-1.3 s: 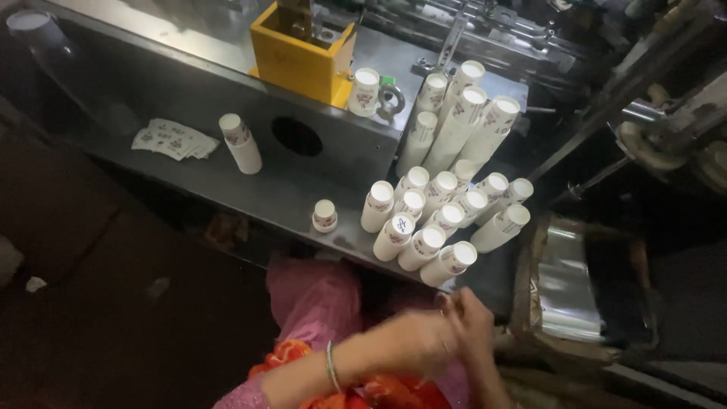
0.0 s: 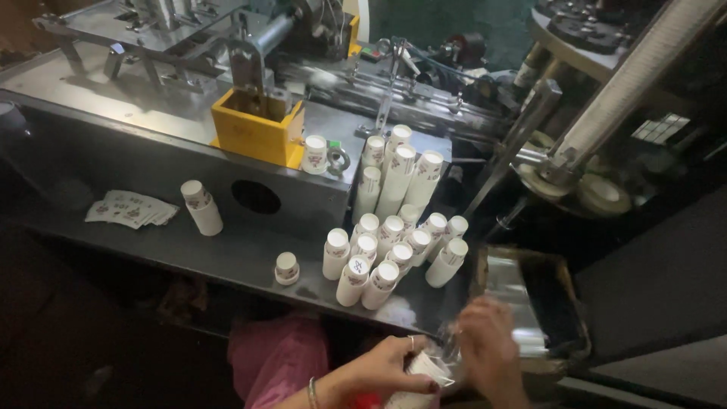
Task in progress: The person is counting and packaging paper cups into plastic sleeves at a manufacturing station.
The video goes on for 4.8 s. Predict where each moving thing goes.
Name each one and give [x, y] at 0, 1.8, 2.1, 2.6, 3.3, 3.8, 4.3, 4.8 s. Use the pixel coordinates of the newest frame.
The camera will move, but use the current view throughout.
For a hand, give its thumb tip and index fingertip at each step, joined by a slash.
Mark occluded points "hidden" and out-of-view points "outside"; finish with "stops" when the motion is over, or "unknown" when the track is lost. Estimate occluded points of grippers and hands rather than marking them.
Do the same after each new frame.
long stack of white paper cups: hidden hidden [426, 332] [448, 300] [435, 295] [443, 297] [437, 321] [410, 308]
left hand: [430, 383]/[434, 359] [428, 318]/[427, 316] [378, 278]/[408, 276] [420, 339]/[409, 318] [402, 323]/[397, 326] [419, 320]/[418, 334] [408, 335]/[404, 337] [394, 331]/[389, 335]

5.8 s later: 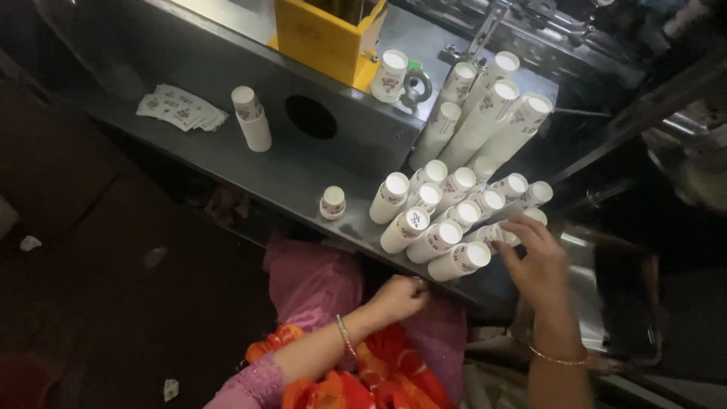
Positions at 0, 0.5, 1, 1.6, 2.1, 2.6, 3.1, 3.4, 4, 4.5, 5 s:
single printed paper cup: [505, 233] [533, 194] [399, 57] [390, 67] stops
single printed paper cup: hidden hidden hidden [505, 89] [509, 94] [521, 207] hidden hidden hidden hidden hidden
clear plastic sleeve: hidden hidden hidden hidden hidden hidden hidden [567, 270] [494, 331] [476, 336] [455, 358]
left hand: [426, 296]/[422, 294] [377, 285]/[371, 289] [385, 285]/[383, 283] [384, 286]/[381, 284] [384, 280]/[380, 280] [383, 285]/[382, 278] [377, 285]/[376, 281] [377, 294]/[374, 292] [481, 312]/[487, 298] [463, 301]/[466, 299] [454, 312]/[443, 321]
right hand: [499, 246]/[508, 227] [534, 203]/[545, 180] [399, 39]/[409, 26] [490, 92]/[500, 72] [494, 92]/[504, 76] [522, 206]/[532, 202] [574, 257]/[577, 251] [559, 291]/[557, 282] [526, 353]/[520, 352] [483, 320]/[474, 308] [467, 322]/[470, 325]

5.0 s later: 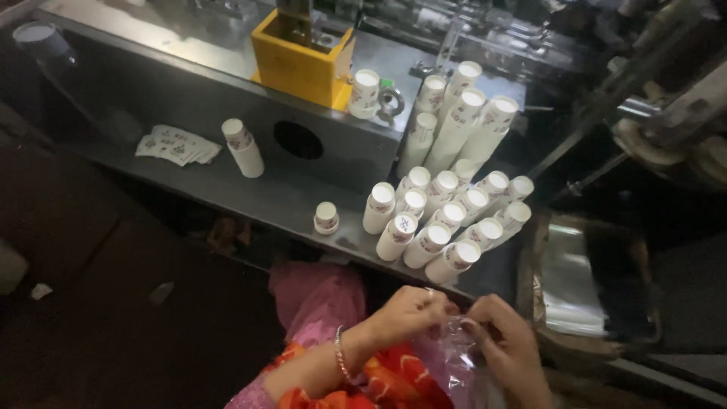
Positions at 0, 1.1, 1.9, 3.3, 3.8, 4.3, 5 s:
long stack of white paper cups: [452, 262] [441, 351] hidden hidden hidden hidden hidden
stack of white paper cups: [480, 235] [480, 235] [480, 235] [470, 245] [451, 266] stops
clear plastic sleeve: [457, 358] [441, 345] hidden hidden hidden hidden hidden
clear plastic sleeve: hidden hidden hidden [449, 340] [445, 349] [446, 357] [443, 352]
left hand: [450, 313]/[441, 323] [436, 287]/[441, 278] [402, 278]/[403, 275] [442, 315]/[428, 313] [442, 329]/[437, 325] [449, 315]/[461, 299] [444, 336]/[439, 332]
right hand: [464, 322]/[468, 324] [458, 297]/[455, 293] [536, 369]/[539, 362] [480, 245]/[493, 235] [486, 300]/[488, 291] [462, 313]/[450, 305] [448, 302]/[449, 305]

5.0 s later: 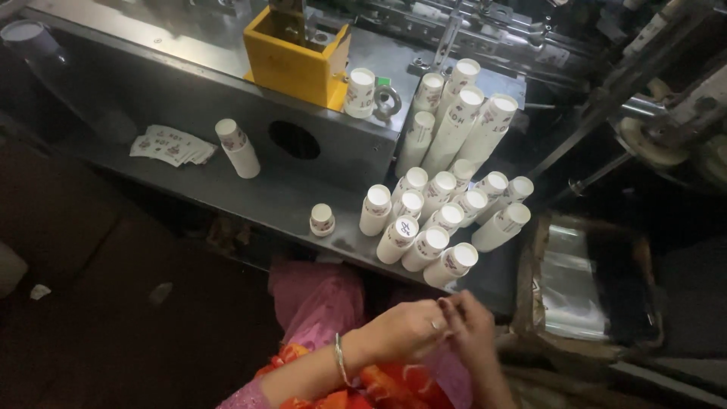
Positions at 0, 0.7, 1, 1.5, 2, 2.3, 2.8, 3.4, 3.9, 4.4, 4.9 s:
stack of white paper cups: [450, 265] [440, 332] [445, 365] [465, 372] hidden hidden hidden hidden hidden hidden hidden
stack of white paper cups: [501, 227] [501, 227] [501, 227] [501, 227] [501, 227] [501, 227] [501, 227] [446, 266] stops
clear plastic sleeve: [443, 352] [440, 329] [445, 356] [475, 358] hidden hidden hidden hidden hidden hidden hidden
clear plastic sleeve: hidden hidden hidden hidden [572, 274] [563, 264] [449, 303] [447, 356] [445, 348] [433, 342] [455, 351]
left hand: [444, 337]/[439, 332] [420, 294]/[421, 290] [448, 287]/[454, 281] [469, 347]/[470, 332] [449, 319]/[449, 316] [448, 308]/[450, 308] [449, 291]/[450, 293] [444, 342]/[448, 337] [444, 318]/[453, 299] [439, 306]/[443, 297] [455, 359]/[460, 354]
right hand: [449, 302]/[449, 305] [448, 286]/[449, 280] [457, 312]/[452, 305] [479, 372]/[485, 354] [556, 267]/[557, 263] [567, 283]/[569, 275] [476, 317]/[475, 310] [463, 272]/[475, 258] [465, 337]/[459, 329] [454, 327]/[448, 326] [455, 300]/[458, 303]

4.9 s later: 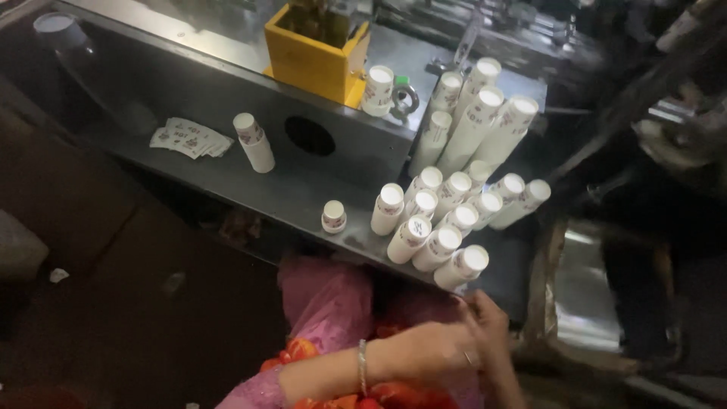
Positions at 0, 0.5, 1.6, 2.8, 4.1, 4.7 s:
stack of white paper cups: [461, 267] [461, 280] [526, 402] hidden hidden hidden
clear plastic sleeve: [463, 352] [463, 282] [525, 403] hidden hidden hidden
left hand: [464, 359]/[469, 354] [433, 287]/[436, 281] [466, 315]/[471, 311] [437, 268]/[441, 256] [471, 319]/[486, 302] [470, 361]/[466, 354]
right hand: [465, 302]/[468, 304] [476, 269]/[473, 266] [519, 379]/[520, 373] [553, 272]/[555, 270] [478, 322]/[472, 319] [469, 302]/[477, 305]

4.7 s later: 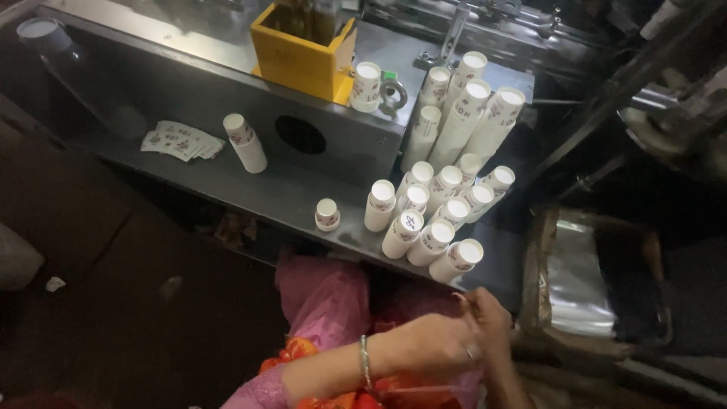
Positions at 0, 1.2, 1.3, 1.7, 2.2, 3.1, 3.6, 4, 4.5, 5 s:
stack of white paper cups: [456, 260] [446, 355] [443, 364] [538, 408] hidden hidden hidden hidden hidden hidden
stack of white paper cups: [475, 202] [475, 202] [475, 202] [475, 202] [475, 202] [476, 204] [454, 263] stops
clear plastic sleeve: [460, 364] [458, 343] [448, 357] [538, 408] hidden hidden hidden hidden hidden hidden
clear plastic sleeve: hidden hidden hidden hidden [565, 264] [456, 352] [457, 361] [455, 345] [455, 358] [476, 261]
left hand: [468, 359]/[463, 353] [460, 339]/[468, 326] [465, 360]/[470, 328] [461, 327]/[463, 322] [444, 309]/[446, 306] [455, 305]/[440, 313] [452, 345]/[460, 336] [452, 320]/[468, 299] [457, 352]/[451, 356] [448, 271]/[454, 270]
right hand: [466, 301]/[473, 303] [495, 302]/[496, 301] [486, 325]/[493, 321] [530, 354]/[528, 345] [558, 269]/[557, 261] [482, 212]/[488, 196] [468, 274]/[481, 261] [469, 333]/[470, 326] [459, 325]/[463, 327] [488, 246]/[486, 245]

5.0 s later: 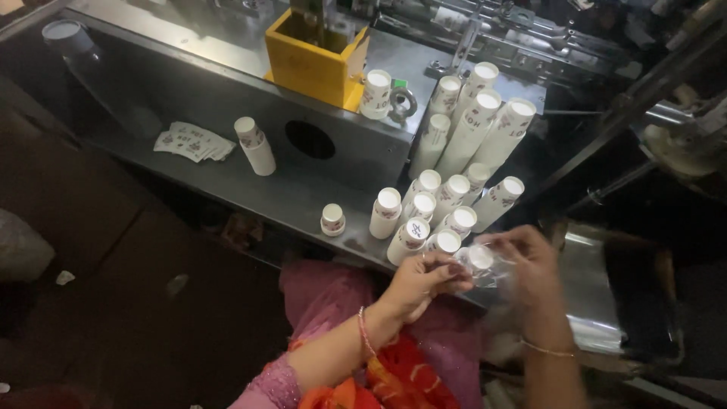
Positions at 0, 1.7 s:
left hand: [453, 274]/[460, 273] [485, 299]/[478, 295]
right hand: [494, 250]/[492, 249] outside

